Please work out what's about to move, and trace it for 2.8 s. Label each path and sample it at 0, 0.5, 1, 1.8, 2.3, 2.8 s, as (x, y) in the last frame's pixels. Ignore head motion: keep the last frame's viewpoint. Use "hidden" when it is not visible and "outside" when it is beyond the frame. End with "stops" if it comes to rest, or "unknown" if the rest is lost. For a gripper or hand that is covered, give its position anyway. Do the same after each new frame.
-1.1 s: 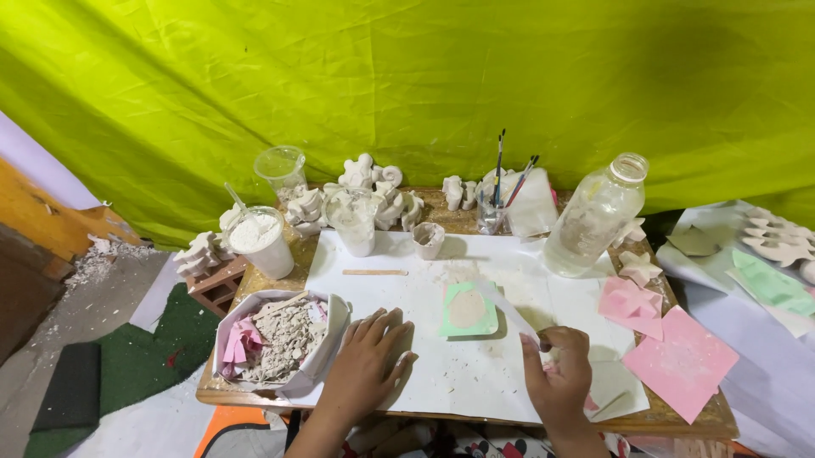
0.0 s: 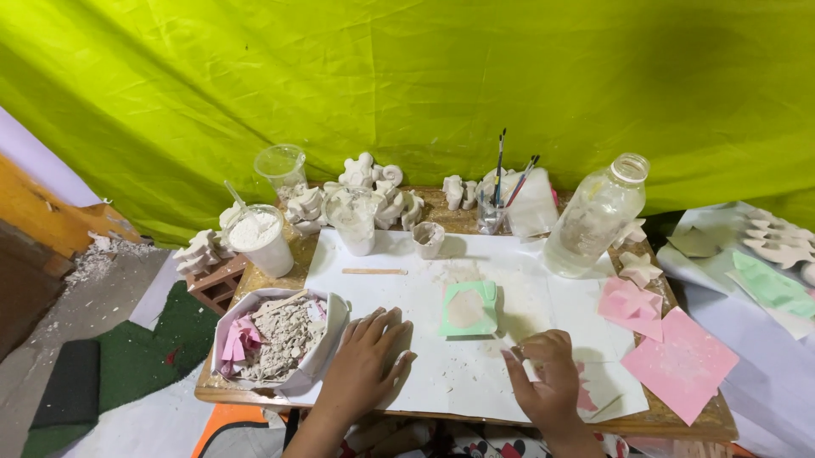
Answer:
white paper card: (512, 349) (515, 337) (498, 337) (485, 360) (508, 319) (491, 349)

